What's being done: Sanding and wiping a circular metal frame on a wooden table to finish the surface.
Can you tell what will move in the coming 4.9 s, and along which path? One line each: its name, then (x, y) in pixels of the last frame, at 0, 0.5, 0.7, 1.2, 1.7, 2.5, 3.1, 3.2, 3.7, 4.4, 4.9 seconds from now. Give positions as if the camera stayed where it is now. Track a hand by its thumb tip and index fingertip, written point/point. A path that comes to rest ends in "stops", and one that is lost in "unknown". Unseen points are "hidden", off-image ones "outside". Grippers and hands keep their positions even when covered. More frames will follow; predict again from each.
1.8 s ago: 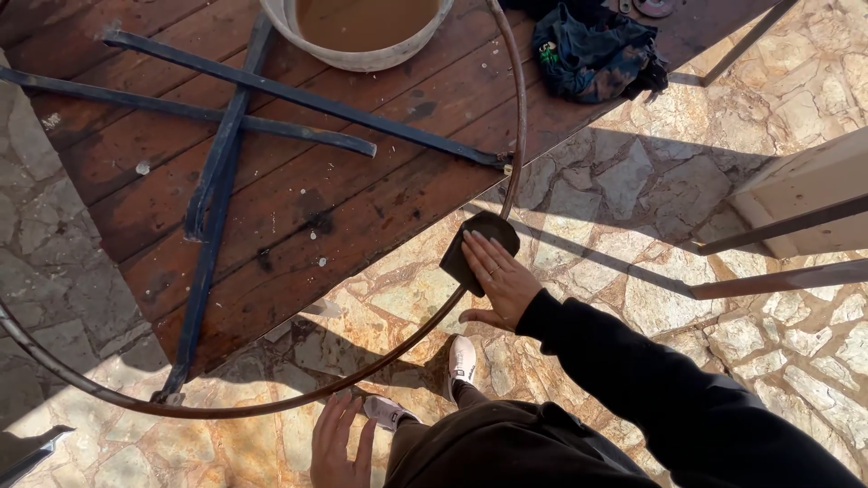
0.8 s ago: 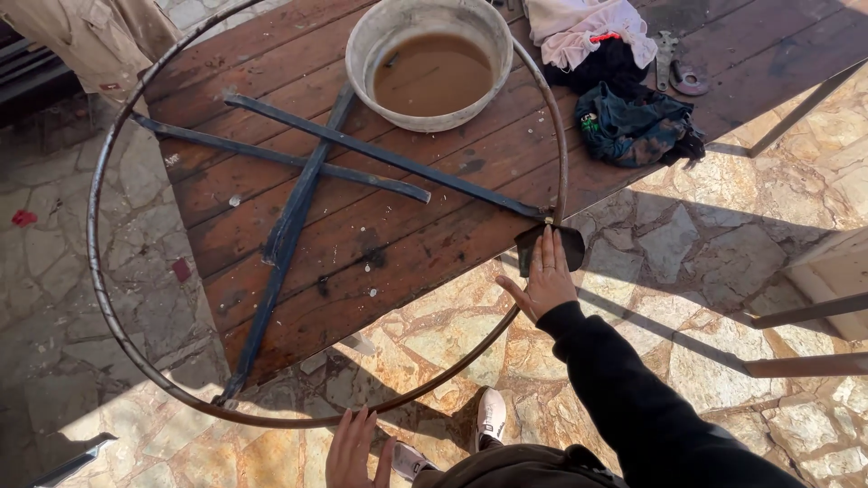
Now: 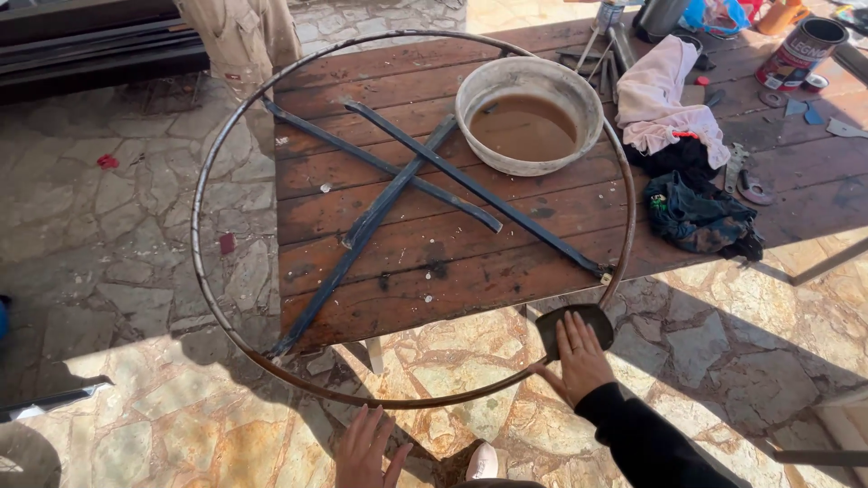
black sandpaper sheet: (575, 329) (491, 378) (414, 404) (372, 403) (321, 411) (241, 364) (268, 390) (238, 364) (245, 385) (232, 357) (288, 378)
left hand: (408, 444)/(395, 417) (357, 465)/(343, 442) (335, 470)/(321, 445) outside outside outside outside outside outside outside outside
right hand: (523, 375)/(551, 325) (460, 434)/(475, 369) (403, 444)/(409, 394) (370, 406)/(391, 397) (313, 444)/(316, 393) (249, 425)/(232, 372) (267, 443)/(254, 387) (245, 417)/(230, 365) (248, 427)/(239, 372) (240, 404)/(235, 352) (287, 366)/(290, 355)

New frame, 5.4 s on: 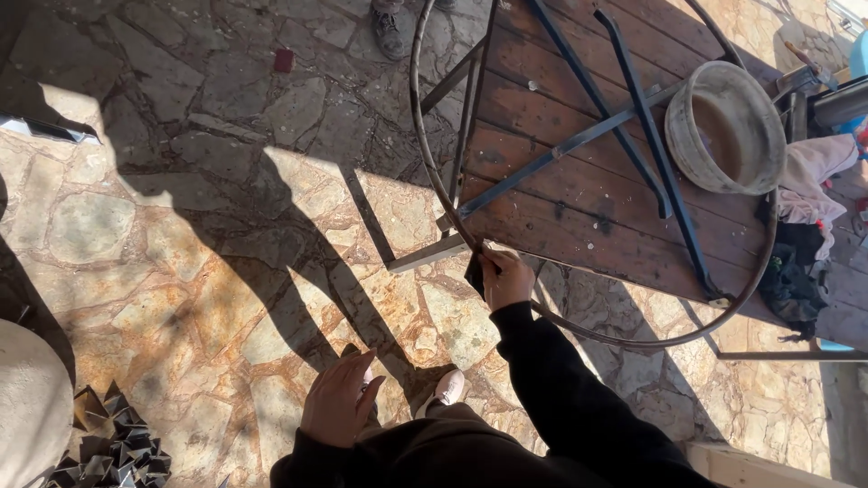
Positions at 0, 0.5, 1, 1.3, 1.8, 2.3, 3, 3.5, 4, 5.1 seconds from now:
black sandpaper sheet: (477, 272) (502, 296) (593, 331) (567, 326) (609, 336) (700, 339) (732, 325) (743, 316) (718, 326) (719, 321)
left hand: (381, 377)/(373, 351) (473, 313)/(487, 278) (490, 315)/(499, 266) (493, 313)/(494, 265) (498, 310)/(493, 263) (507, 315)/(487, 259) (541, 336)/(522, 278) (591, 381)/(597, 336) (594, 381)/(582, 335) (542, 364)/(540, 320)
right hand: (487, 260)/(487, 250) (510, 295)/(510, 283) (557, 342)/(584, 320) (537, 345)/(564, 315) (572, 369)/(609, 326) (633, 351)/(673, 326) (697, 321)/(722, 318) (720, 312)/(742, 312) (702, 322)/(721, 320) (691, 340)/(706, 320)

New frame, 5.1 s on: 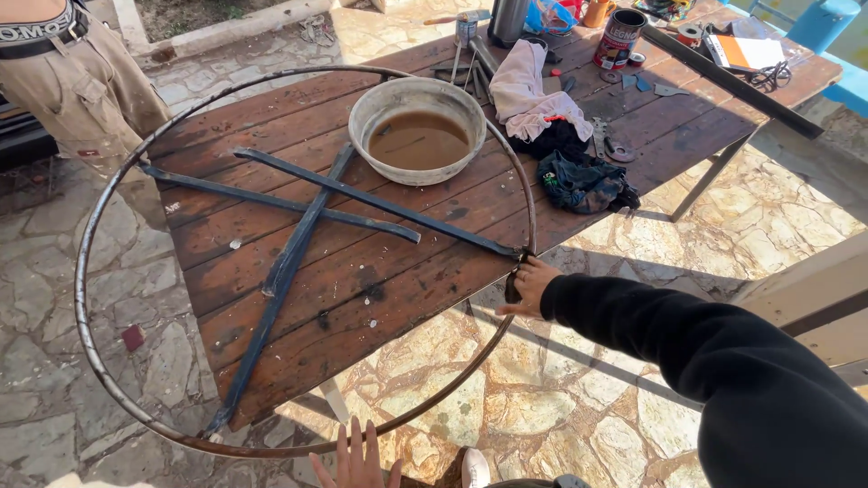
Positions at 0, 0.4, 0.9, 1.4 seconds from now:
black sandpaper sheet: (514, 283) (507, 309) (499, 310) hidden
left hand: (407, 459)/(373, 423) (387, 476)/(358, 435) (383, 475)/(357, 435) (347, 487)/(309, 447)
right hand: (497, 326)/(514, 285) (494, 327)/(516, 295) (473, 341)/(518, 335) (470, 331)/(516, 334)

